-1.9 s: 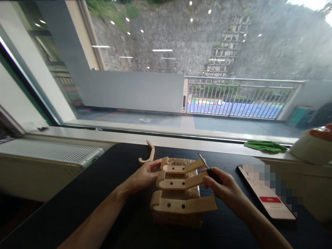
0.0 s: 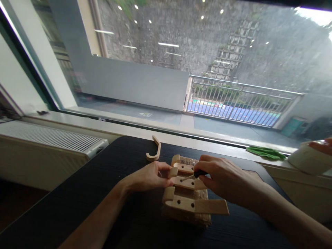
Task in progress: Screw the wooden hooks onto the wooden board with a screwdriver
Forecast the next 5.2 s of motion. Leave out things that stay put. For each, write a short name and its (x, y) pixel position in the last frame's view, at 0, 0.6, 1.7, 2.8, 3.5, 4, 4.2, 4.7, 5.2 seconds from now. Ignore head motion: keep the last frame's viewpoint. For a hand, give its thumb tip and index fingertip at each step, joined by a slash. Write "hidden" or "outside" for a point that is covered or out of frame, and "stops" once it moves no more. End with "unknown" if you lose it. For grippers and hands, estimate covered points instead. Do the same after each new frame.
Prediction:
black-handled screwdriver: (196, 174) (183, 173) (183, 174) (217, 174) (224, 175) (230, 176) (235, 190) (263, 196) (258, 215)
wooden board with three hooks attached: (188, 190) (186, 191) (187, 193) (189, 190) (188, 190) (187, 195) (181, 207) (180, 246) (180, 246)
single curved wooden hook: (157, 152) (157, 152) (157, 152) (157, 152) (157, 152) (157, 151) (154, 143) (217, 169) (244, 194)
left hand: (175, 183)/(180, 177) (174, 184)/(178, 181) (175, 184)/(179, 182) (177, 189)/(185, 177) (152, 154)/(151, 153) (152, 159)/(154, 159) (154, 155)/(157, 152) (231, 229)/(224, 226) outside/(158, 225)
right hand: (206, 176)/(197, 178) (194, 167)/(187, 174) (184, 166)/(189, 168) (214, 179)/(210, 180) (239, 205)/(233, 201) (218, 173)/(209, 169) (224, 187)/(214, 180) (238, 196)/(223, 186) (248, 210)/(240, 210)

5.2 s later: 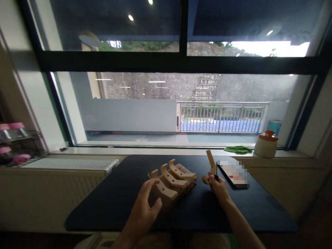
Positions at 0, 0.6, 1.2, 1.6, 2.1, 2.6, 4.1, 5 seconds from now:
black-handled screwdriver: (216, 176) (218, 177) (200, 181) (199, 172) (194, 198) (208, 184) (196, 171) (194, 181)
single curved wooden hook: (212, 169) (211, 174) (190, 185) (182, 183) (177, 177) (189, 184) (180, 182) (175, 186)
left hand: (159, 196)/(161, 178) (149, 180)/(148, 176) (182, 197)/(182, 187) (168, 189)/(166, 181) (183, 195)/(180, 194) (177, 188)/(177, 182) (170, 194)/(171, 189) (166, 190)/(167, 181)
right hand: (210, 173)/(210, 178) (211, 175)/(209, 175) (192, 179)/(193, 184) (194, 172)/(193, 172) (187, 194)/(187, 183) (202, 188)/(198, 187) (193, 172)/(190, 166) (193, 181)/(186, 171)

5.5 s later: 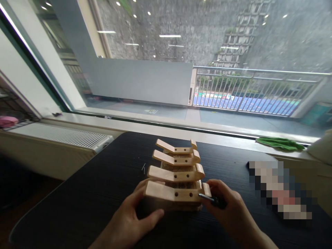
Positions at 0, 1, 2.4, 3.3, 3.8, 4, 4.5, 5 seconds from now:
black-handled screwdriver: (214, 200) (216, 202) (209, 205) stops
single curved wooden hook: (177, 194) (175, 191) (176, 193) (177, 194) (181, 194) (191, 194) (194, 194) (194, 193)
small metal screw: (143, 167) (143, 167) (143, 167) (142, 166) (171, 180) hidden hidden hidden
left hand: (160, 206)/(163, 181) (159, 198)/(161, 185) (125, 181)/(128, 172) (141, 166)/(139, 169) (167, 178)/(171, 183) (182, 187)/(187, 195) (192, 191)/(189, 200) (193, 192)/(196, 196)
right hand: (204, 200)/(203, 188) (207, 200)/(202, 183) (214, 201)/(202, 183) stops

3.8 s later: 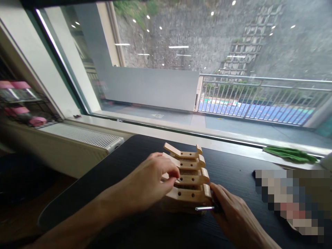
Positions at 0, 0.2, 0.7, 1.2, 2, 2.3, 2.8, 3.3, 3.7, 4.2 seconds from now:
black-handled screwdriver: (213, 207) (212, 207) (212, 207) (212, 206) (219, 205) (217, 202) (216, 201) (216, 201) (216, 201) (217, 203)
single curved wooden hook: (186, 195) (195, 196) (198, 196) (198, 196) (198, 198) (202, 193) (203, 191) (203, 192) (203, 192) (199, 194)
left hand: (175, 177)/(179, 182) (188, 187)/(192, 195) (197, 192)/(194, 201) (198, 194)/(201, 197) (198, 195)/(200, 199) (200, 195)/(196, 200) (198, 194)/(198, 197) (195, 192)/(199, 198) (198, 194)/(200, 199) (198, 194)/(197, 199)
right hand: (217, 206)/(207, 188) (217, 205)/(207, 188) (216, 206)/(206, 189) (217, 205)/(206, 189) (215, 207)/(206, 181) (215, 204)/(204, 185) (213, 203)/(204, 184) (213, 203)/(205, 186) stops

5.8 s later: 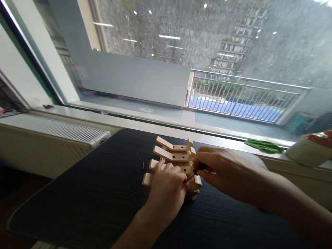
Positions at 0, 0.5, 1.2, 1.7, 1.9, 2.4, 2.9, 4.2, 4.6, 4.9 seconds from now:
right hand: (206, 169)/(198, 175) (202, 162)/(195, 165) (205, 161)/(196, 165) (202, 160)/(194, 165) (192, 162)/(191, 165) (196, 159)/(195, 164) (197, 157)/(194, 161) (200, 162)/(200, 166) (198, 163)/(199, 164) (196, 161)/(200, 164)

